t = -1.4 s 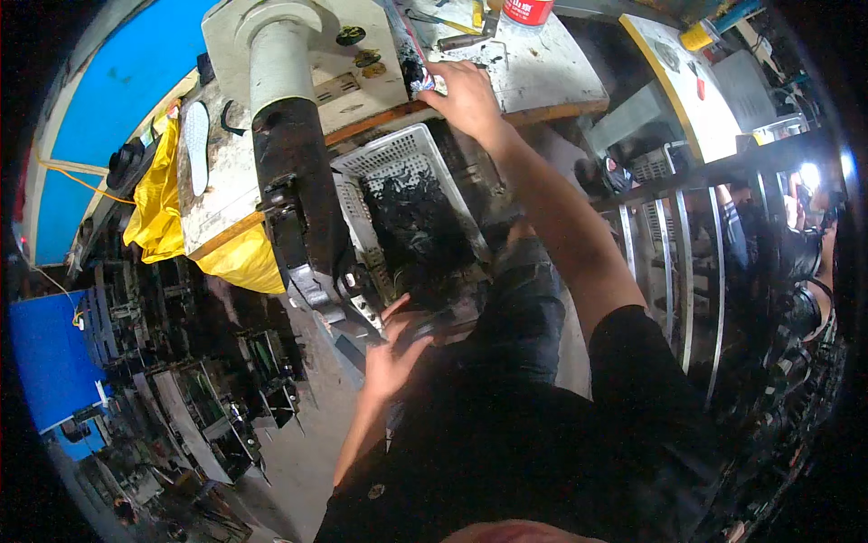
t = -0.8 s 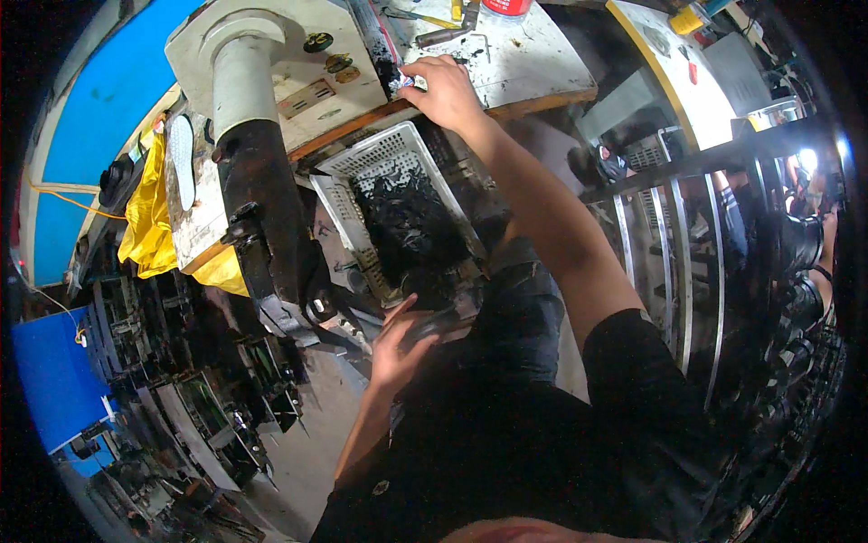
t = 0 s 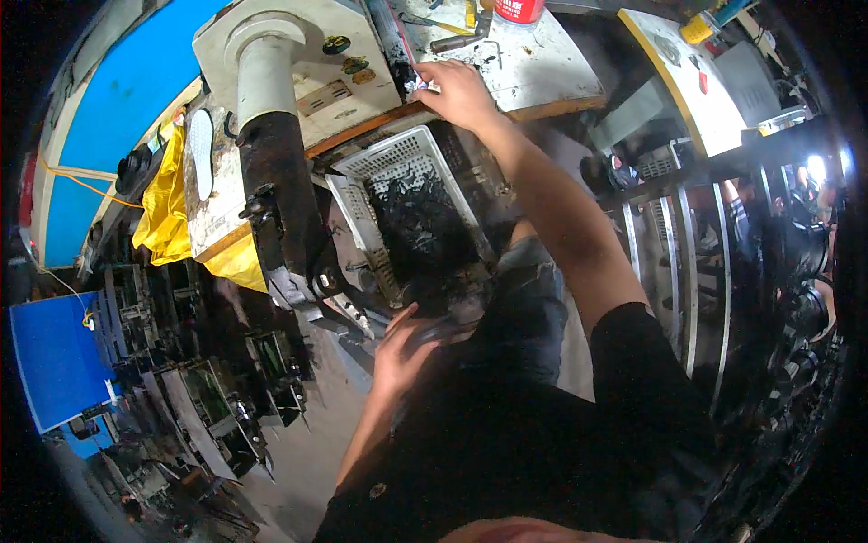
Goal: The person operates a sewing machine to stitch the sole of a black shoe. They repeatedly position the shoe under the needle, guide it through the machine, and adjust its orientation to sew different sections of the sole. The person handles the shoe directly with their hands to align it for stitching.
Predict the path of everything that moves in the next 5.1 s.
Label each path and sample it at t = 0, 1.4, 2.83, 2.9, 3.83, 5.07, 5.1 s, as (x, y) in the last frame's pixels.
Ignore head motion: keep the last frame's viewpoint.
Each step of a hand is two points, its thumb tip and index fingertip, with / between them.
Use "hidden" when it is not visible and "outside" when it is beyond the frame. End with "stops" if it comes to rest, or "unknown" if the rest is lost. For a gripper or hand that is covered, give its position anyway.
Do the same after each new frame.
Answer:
black shoe: (437, 330) (444, 314) (470, 187) (468, 186) (452, 181) stops
left hand: (436, 345)/(427, 324) (446, 328)/(438, 308) (434, 119)/(444, 120) (431, 113)/(444, 118) (426, 114)/(423, 118) (434, 113)/(438, 120) (437, 113)/(438, 118)
right hand: (420, 92)/(417, 67) (424, 81)/(426, 60) (433, 108)/(449, 86) (433, 107)/(448, 85) (442, 109)/(438, 95) (437, 100)/(435, 91) (434, 99)/(433, 88)

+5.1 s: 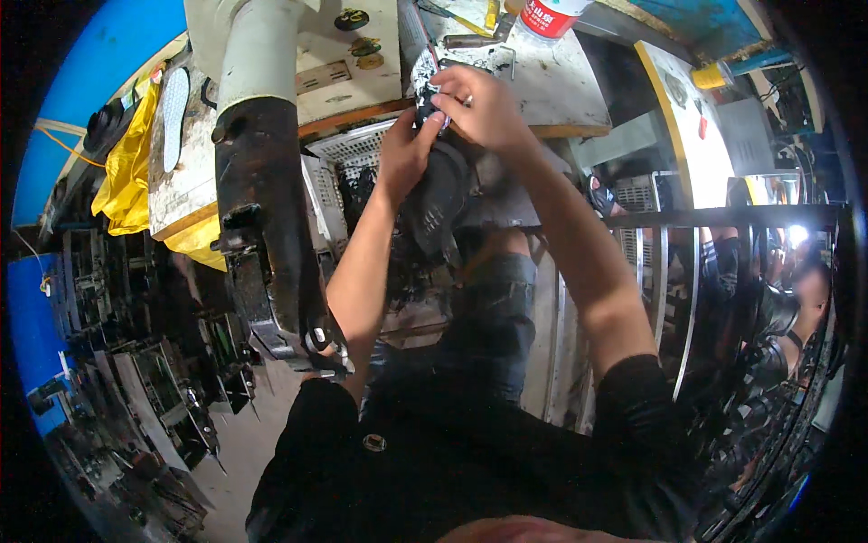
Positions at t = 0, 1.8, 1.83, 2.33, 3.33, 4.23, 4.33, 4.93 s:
black shoe: (438, 193) (443, 192) (444, 192) (449, 192) (454, 182) (385, 318) (386, 322) (400, 401)
flat metal blade: (464, 64) (464, 64) (464, 64) (464, 64) (464, 64) (453, 62) (455, 65) (410, 300)
left hand: (439, 114)/(437, 118) (449, 118)/(442, 116) (450, 119)/(444, 116) (444, 122)/(441, 114) (440, 102)/(433, 100) (336, 267)/(359, 274) (339, 270)/(365, 276) (412, 301)/(412, 303)
right hand: (440, 99)/(440, 86) (455, 108)/(452, 86) (456, 109)/(452, 88) (448, 111)/(446, 100) (443, 93)/(442, 86) (469, 69)/(475, 58) (471, 71)/(477, 63) (436, 318)/(437, 302)

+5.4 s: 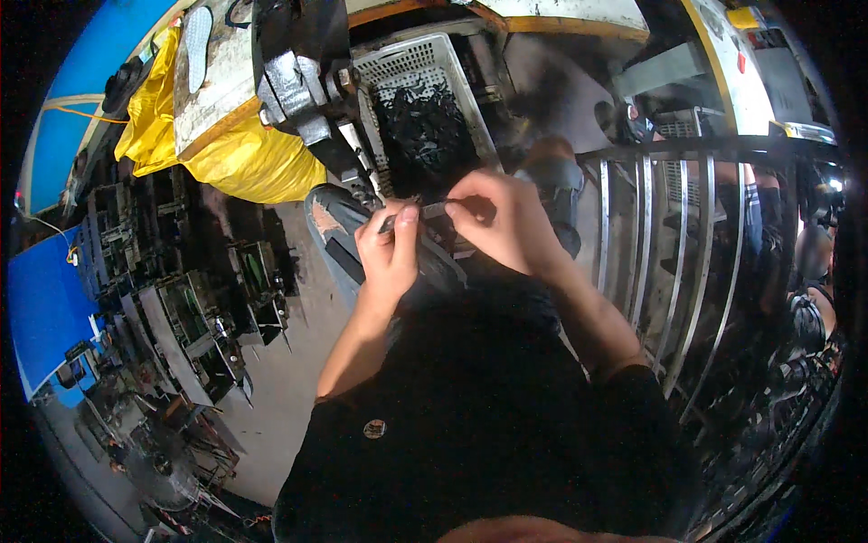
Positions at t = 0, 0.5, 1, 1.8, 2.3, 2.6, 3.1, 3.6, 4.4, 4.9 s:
flat metal blade: (418, 214) (414, 219) (408, 216) (390, 229) (397, 233) (393, 229) (403, 231) (406, 234) (457, 201) (448, 211)
left hand: (409, 208)/(413, 216) (403, 220)/(406, 223) (396, 220)/(401, 224) (407, 215)/(415, 225) (415, 217)/(418, 228) (410, 215)/(417, 225) (417, 215)/(422, 213) (421, 216)/(426, 220) (460, 223)/(457, 221) (442, 222)/(434, 230)
right hand: (455, 210)/(460, 200) (445, 207)/(447, 199) (433, 208)/(438, 196) (428, 215)/(434, 205) (438, 208)/(439, 204) (434, 214)/(437, 205) (436, 209)/(438, 200) (453, 190)/(457, 181) (467, 194)/(459, 173) (475, 198)/(479, 186)

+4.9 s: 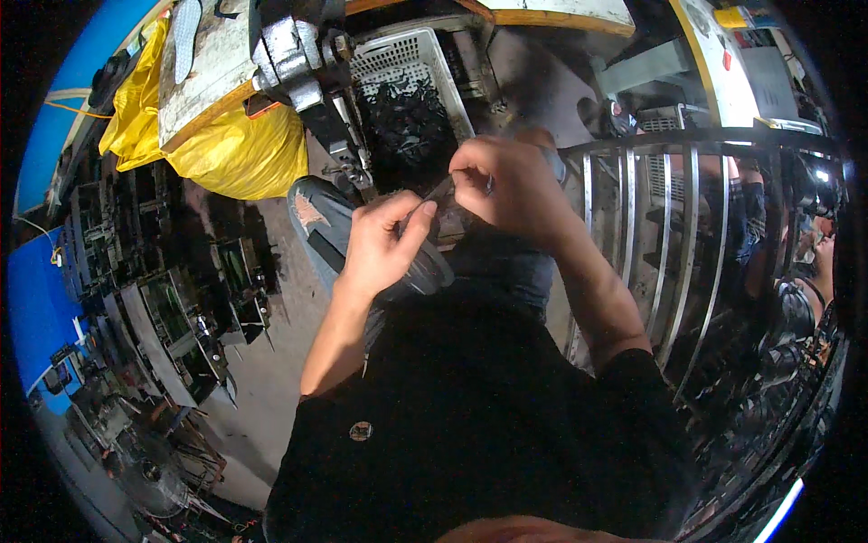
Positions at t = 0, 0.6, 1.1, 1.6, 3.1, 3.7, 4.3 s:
right hand: (461, 183)/(465, 171) (459, 177)/(457, 172) (463, 175)/(461, 170) (466, 179)/(458, 183) (465, 197)/(469, 183) (464, 202)/(469, 192) (470, 184)/(468, 179)

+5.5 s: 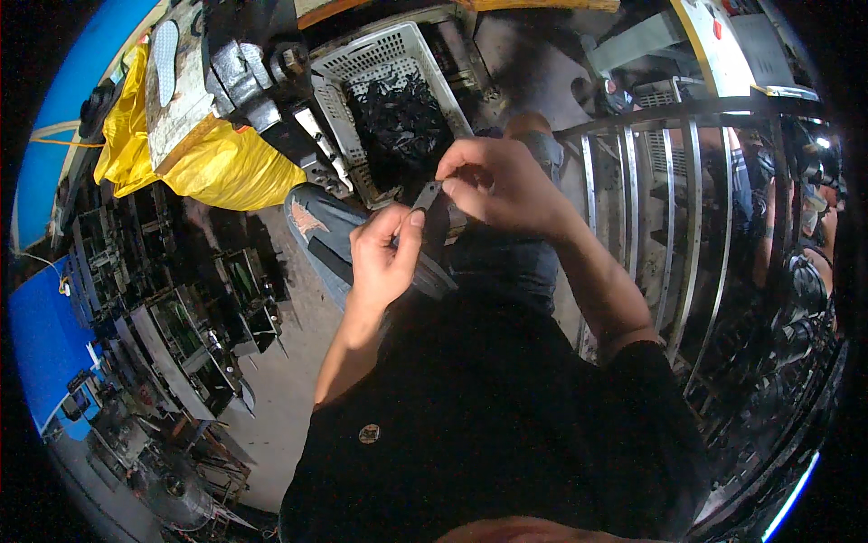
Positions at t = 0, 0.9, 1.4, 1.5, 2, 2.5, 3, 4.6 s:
black shoe: (430, 276) (430, 276) (430, 276) (430, 276) (430, 276) (318, 278) (318, 254) (344, 235)
flat metal blade: (425, 198) (428, 198) (423, 185) (420, 181) (478, 121) (488, 19) hidden (485, 149)
left hand: (415, 216)/(411, 229) (419, 212)/(421, 228) (419, 199)/(425, 219) (415, 196)/(423, 216) (387, 187)/(408, 182) (210, 249)/(254, 239) (292, 251)/(279, 230) (369, 247)/(337, 235)
right hand: (456, 186)/(458, 180) (450, 188)/(448, 185) (438, 171)/(441, 168) (438, 170)/(440, 167) (465, 140)/(461, 128) (504, 31)/(513, 12) outside (546, 125)/(530, 114)

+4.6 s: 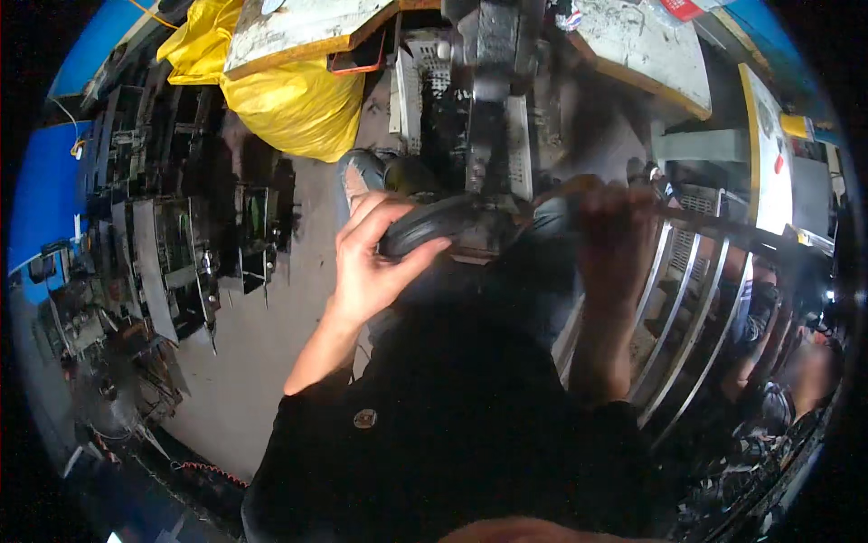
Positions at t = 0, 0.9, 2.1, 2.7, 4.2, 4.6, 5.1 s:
black shoe: (441, 227) (457, 263) (454, 258) (458, 251) (467, 226) (473, 229) (467, 218)
flat metal blade: (575, 201) (502, 264) (499, 257) (497, 251) (503, 224) (508, 230) (623, 30)
left hand: (432, 242)/(409, 220) (471, 273)/(444, 262) (473, 271)/(442, 258) (473, 262)/(445, 253) (487, 244)/(452, 232) (496, 246)/(462, 232) (468, 237)/(446, 222)
right hand: (635, 205)/(622, 189) (523, 289)/(535, 269) (521, 276)/(532, 265) (517, 272)/(524, 260) (521, 239)/(517, 229) (531, 241)/(527, 230) (631, 52)/(630, 46)

